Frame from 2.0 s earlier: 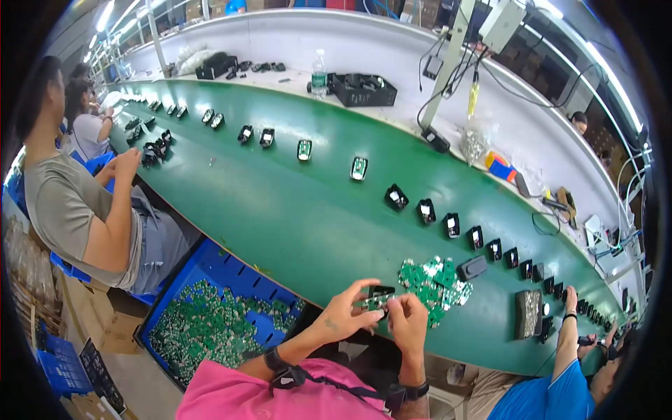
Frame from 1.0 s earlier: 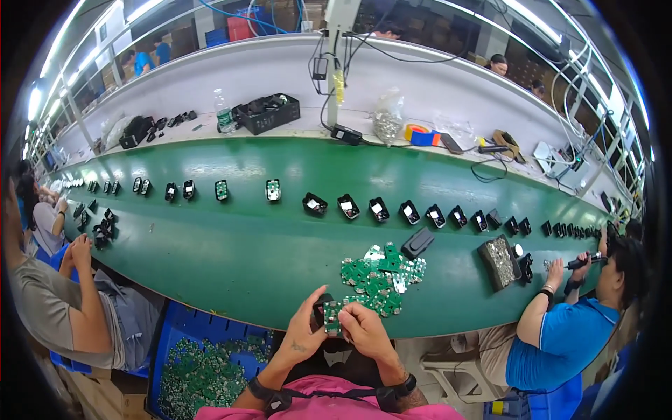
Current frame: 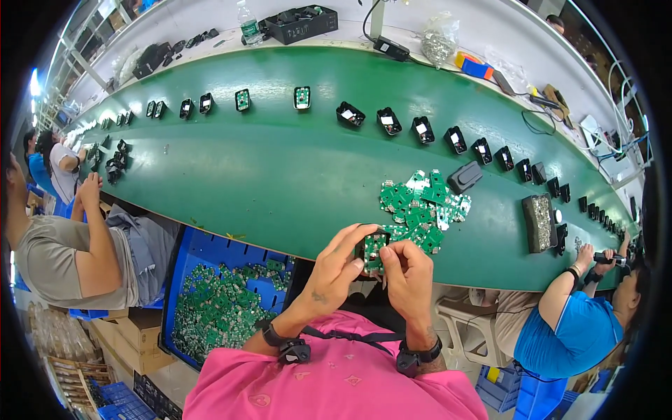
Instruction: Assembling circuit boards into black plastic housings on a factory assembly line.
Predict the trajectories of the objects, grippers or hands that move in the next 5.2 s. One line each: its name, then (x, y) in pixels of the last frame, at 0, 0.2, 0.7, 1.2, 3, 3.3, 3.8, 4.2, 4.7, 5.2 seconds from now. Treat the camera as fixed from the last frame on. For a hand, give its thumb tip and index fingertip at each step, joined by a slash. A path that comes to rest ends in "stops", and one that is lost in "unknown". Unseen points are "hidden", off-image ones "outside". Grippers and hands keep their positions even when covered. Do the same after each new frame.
black plastic housing: (374, 252) (372, 248) (376, 249) (376, 251) (365, 231) (364, 220) (271, 113) (262, 105) (253, 97) (253, 97)
green circuit board: (375, 254) (372, 249) (375, 249) (376, 251) (365, 229) (361, 219) (270, 112) (262, 104) (252, 96) (252, 96)
black plastic housing: (351, 114) (351, 114) (351, 114) (351, 114) (351, 114) (351, 114) (351, 114) (351, 114) (338, 110) (326, 111)
left hand: (359, 261)/(372, 226) (364, 257)/(369, 226) (363, 254)/(365, 223) (367, 256)/(371, 227) (351, 232)/(373, 212) (362, 235)/(362, 201) (285, 121)/(269, 104) (291, 107)/(275, 88) (341, 121)/(320, 97) (326, 127)/(310, 105)
right hand: (383, 249)/(387, 255) (383, 247)/(387, 250) (384, 248)/(385, 234) (382, 248)/(389, 225) (380, 229)/(365, 235) (367, 238)/(372, 213) (327, 244)/(329, 226) (326, 247)/(328, 238) (356, 309)/(357, 307) (363, 293)/(362, 288)

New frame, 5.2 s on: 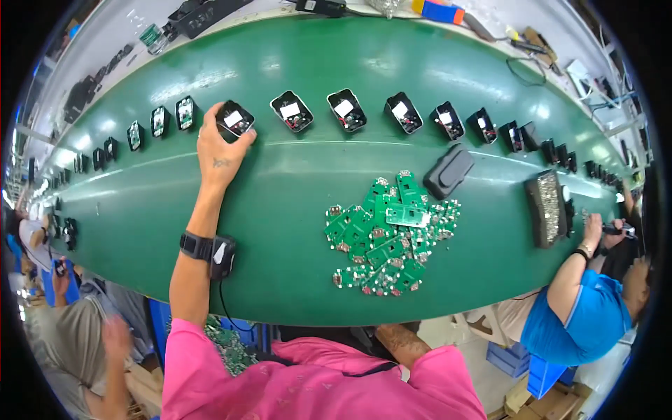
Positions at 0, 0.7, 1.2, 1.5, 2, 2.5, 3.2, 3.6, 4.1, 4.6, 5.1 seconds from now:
black plastic housing: (234, 120) (305, 268) (305, 268) (305, 268) (305, 268) (312, 257) (314, 307) (327, 324) (334, 331) (341, 325) (328, 329)
green circuit board: hidden (425, 195) (335, 301) (340, 284) (328, 273) (322, 262) (328, 319) (335, 325) (343, 333) stops
left hand: (250, 133)/(224, 108) (308, 293)/(273, 265) (310, 308)/(308, 297) (311, 279)/(307, 269) (309, 282)/(311, 267) (321, 284)/(312, 238) (326, 322)/(320, 290) (337, 331)/(336, 310) (337, 337)/(330, 305) (342, 335)/(340, 300) (337, 334)/(329, 311)
right hand: (346, 307)/(344, 301) (431, 212)/(440, 201) (362, 298)/(362, 298) (361, 278)/(356, 283) (347, 266)/(351, 268) (341, 258)/(347, 260) (338, 318)/(340, 313) (348, 326)/(352, 323) (371, 333)/(369, 326) (356, 336)/(350, 331) (362, 334)/(365, 333)

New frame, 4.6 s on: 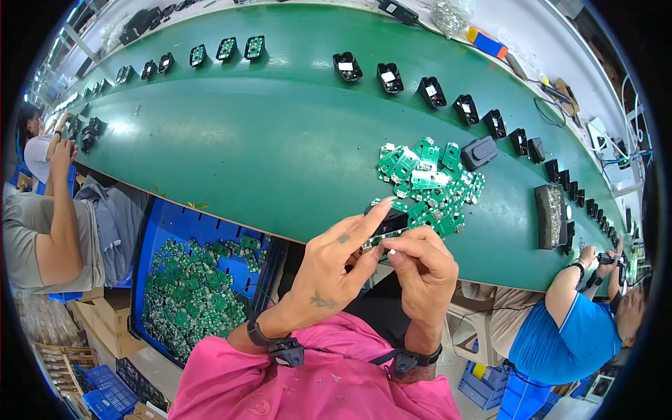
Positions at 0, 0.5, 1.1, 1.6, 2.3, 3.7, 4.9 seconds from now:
black plastic housing: (386, 219) (379, 209) (378, 211) (375, 212) (375, 214) (383, 247) (397, 250)
green circuit board: (379, 240) (378, 239) hidden hidden hidden (385, 267) (391, 262)
left hand: (373, 251)/(385, 202) (372, 244)/(382, 195) (371, 247)/(391, 202) (371, 248)/(391, 200) (371, 248)/(390, 206) (370, 250)/(389, 232) (373, 261)/(391, 221)
right hand: (388, 252)/(386, 241) (397, 246)/(401, 243) (395, 248)/(393, 243) (394, 248)/(389, 238) (394, 245)/(393, 244) (407, 266)/(405, 264) (400, 261)/(398, 269)

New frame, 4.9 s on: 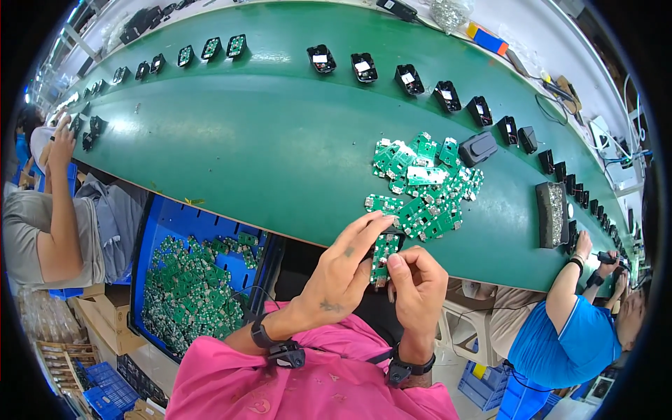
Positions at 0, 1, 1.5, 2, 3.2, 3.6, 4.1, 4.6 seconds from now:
black plastic housing: (388, 246) (390, 239) (384, 238) (392, 239) (384, 221) (366, 200) (275, 78) (244, 48)
green circuit board: (384, 258) (389, 240) (384, 237) (391, 238) (384, 218) (366, 199) (275, 77) (244, 47)
left hand: (365, 258)/(383, 217) (373, 249)/(384, 217) (374, 236)/(376, 208) (382, 244)/(383, 214) (371, 210)/(385, 200) (365, 220)/(358, 166) (292, 93)/(274, 70) (291, 60)/(261, 32)
right hand: (393, 257)/(392, 266) (399, 239)/(400, 229) (393, 239)/(395, 220) (396, 238)/(399, 217) (410, 217)/(387, 232) (370, 224)/(387, 183) (328, 222)/(338, 187) (322, 222)/(325, 203)

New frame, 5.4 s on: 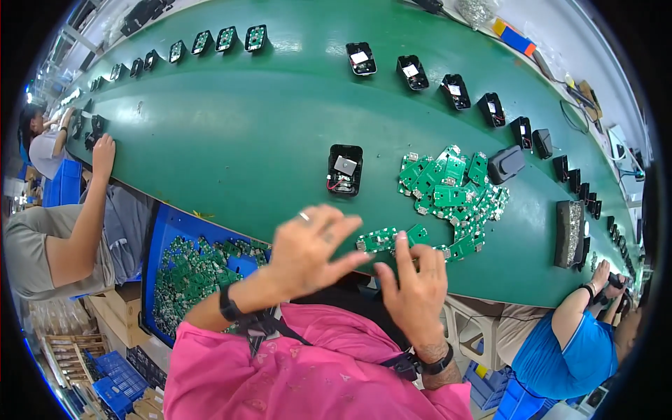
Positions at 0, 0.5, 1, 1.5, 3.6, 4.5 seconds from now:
green circuit board: (378, 240) (369, 239) (382, 223) (350, 186) (362, 180) (344, 182)
green circuit board: (416, 235) (421, 233) hidden hidden hidden (431, 236)
left hand: (363, 250)/(358, 207) (358, 254)/(347, 233) (328, 218)/(320, 195) (334, 198)/(337, 187) (341, 195)/(348, 172) (313, 172)/(316, 159)
right hand: (384, 266)/(401, 235) (429, 245)/(440, 225) (399, 224)/(394, 230) (367, 188)/(361, 195) (377, 171)/(376, 186) (361, 179)/(359, 190)

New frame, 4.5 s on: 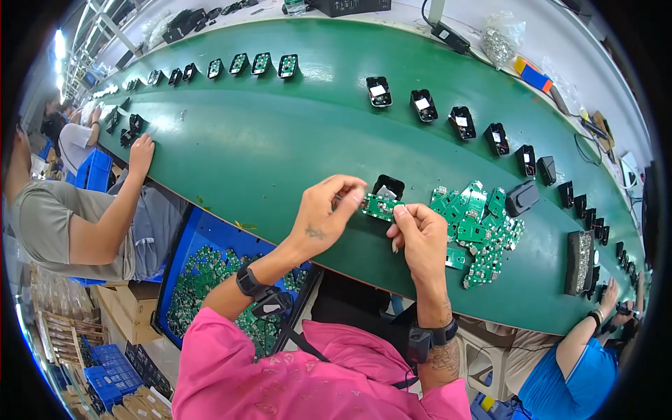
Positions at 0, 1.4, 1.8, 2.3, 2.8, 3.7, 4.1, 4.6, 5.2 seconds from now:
black plastic housing: (387, 191) (387, 191) (387, 191) (387, 191) (398, 199) (406, 254) (408, 251) (441, 266) (443, 267)
green circuit board: (382, 208) (397, 204) (393, 204) (387, 201) (387, 202) (382, 261) (401, 270) (428, 281) (435, 277)
left hand: (355, 197)/(359, 186) (390, 205)/(389, 178) (379, 209)/(389, 171) (371, 222)/(376, 166) (388, 213)/(395, 178) (385, 270)/(394, 229) (388, 264)/(388, 226) (410, 288)/(423, 251) (410, 288)/(441, 262)
right hand: (397, 207)/(394, 217) (412, 203)/(408, 217) (409, 202)/(408, 216) (401, 201)/(399, 214) (402, 207)/(406, 217) (398, 255)/(400, 254) (397, 263)/(400, 257) (436, 293)/(439, 295) (433, 291)/(435, 290)

